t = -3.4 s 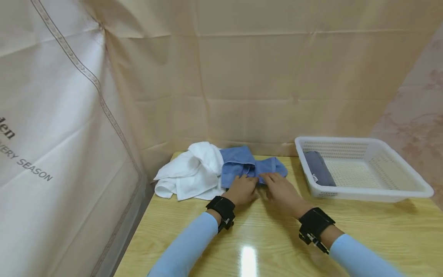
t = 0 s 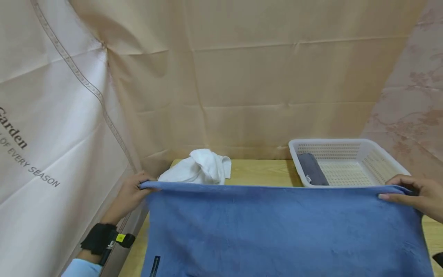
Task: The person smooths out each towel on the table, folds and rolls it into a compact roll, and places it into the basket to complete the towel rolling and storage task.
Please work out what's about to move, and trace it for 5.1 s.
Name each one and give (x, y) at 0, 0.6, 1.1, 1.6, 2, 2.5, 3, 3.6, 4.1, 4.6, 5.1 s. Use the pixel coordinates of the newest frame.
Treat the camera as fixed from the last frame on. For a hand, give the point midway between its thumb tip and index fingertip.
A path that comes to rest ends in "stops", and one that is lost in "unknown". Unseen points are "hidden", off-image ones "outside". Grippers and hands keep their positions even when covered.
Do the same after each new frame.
blue towel: (280, 231) (268, 230) (269, 241) (269, 241) (268, 241) (268, 240) (277, 244) (294, 245) (280, 228) (276, 239) (266, 239)
left hand: (160, 188) (158, 192) (158, 240) (164, 221) (162, 223) (165, 220) (201, 207) (237, 213) (219, 224) (222, 227) (220, 234)
right hand: (383, 194) (373, 203) (387, 266) (362, 239) (357, 239) (323, 227) (257, 218) (251, 209) (304, 196) (313, 216) (299, 230)

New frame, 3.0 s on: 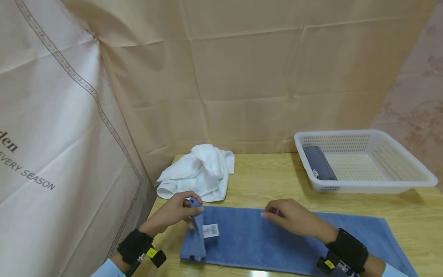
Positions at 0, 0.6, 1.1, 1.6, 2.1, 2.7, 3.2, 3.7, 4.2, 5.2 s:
blue towel: (284, 244) (302, 246) (287, 228) (282, 238) (272, 238) (272, 219) (271, 212) (268, 211) (268, 209) (268, 205)
left hand: (203, 206) (241, 212) (223, 223) (225, 226) (224, 233) (265, 244) (272, 240) (252, 261) (250, 250) (250, 248)
right hand: (263, 217) (256, 209) (312, 194) (321, 214) (306, 228) (264, 187) (258, 186) (287, 264) (291, 249) (291, 245)

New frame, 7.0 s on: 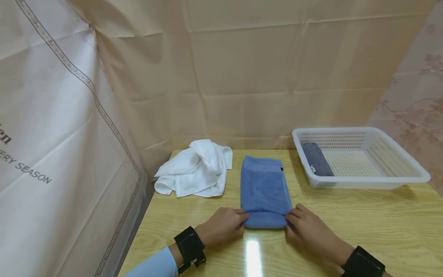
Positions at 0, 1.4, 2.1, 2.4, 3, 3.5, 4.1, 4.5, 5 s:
left hand: (245, 224) (247, 216) (249, 207) stops
right hand: (286, 223) (285, 218) (284, 213) (283, 219) (285, 213) (284, 207) (284, 215) (285, 213) (286, 207)

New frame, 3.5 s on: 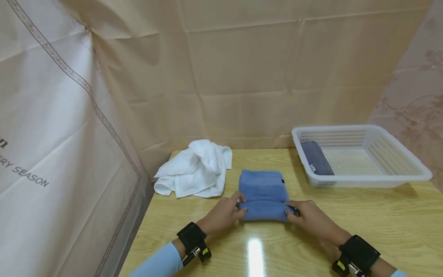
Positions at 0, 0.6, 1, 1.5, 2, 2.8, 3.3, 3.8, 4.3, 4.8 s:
blue towel: (264, 197) (263, 196) (264, 196) (264, 198) (264, 200) (264, 200) (263, 201) (262, 207) stops

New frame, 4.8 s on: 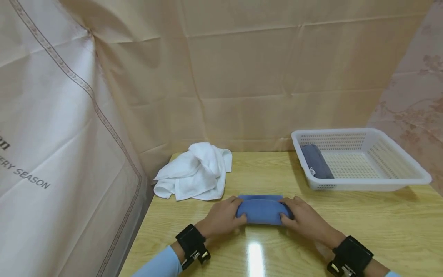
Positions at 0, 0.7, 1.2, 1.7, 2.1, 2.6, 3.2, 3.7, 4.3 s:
blue towel: (262, 210) (262, 211) (263, 214) (261, 216) (255, 211) (255, 209) (256, 207) (259, 197) (299, 150)
left hand: (245, 207) (245, 203) (249, 203) (249, 217) (246, 215) (245, 215) (247, 210) (247, 196) (309, 185)
right hand: (280, 207) (278, 211) (278, 212) (273, 211) (257, 212) (262, 210) (262, 208) (273, 197) (309, 154)

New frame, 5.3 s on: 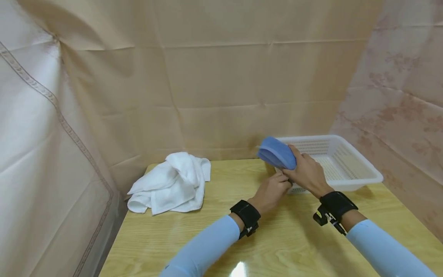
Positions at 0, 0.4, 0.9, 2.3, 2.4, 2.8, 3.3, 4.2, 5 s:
blue towel: (278, 153) (283, 151) (290, 151) (301, 150) (301, 150) (304, 149) (304, 150) (306, 152) (306, 154)
right hand: (286, 156) (291, 155) (299, 155) (307, 152) (308, 152) (312, 150) (312, 151) (313, 153) (313, 155)

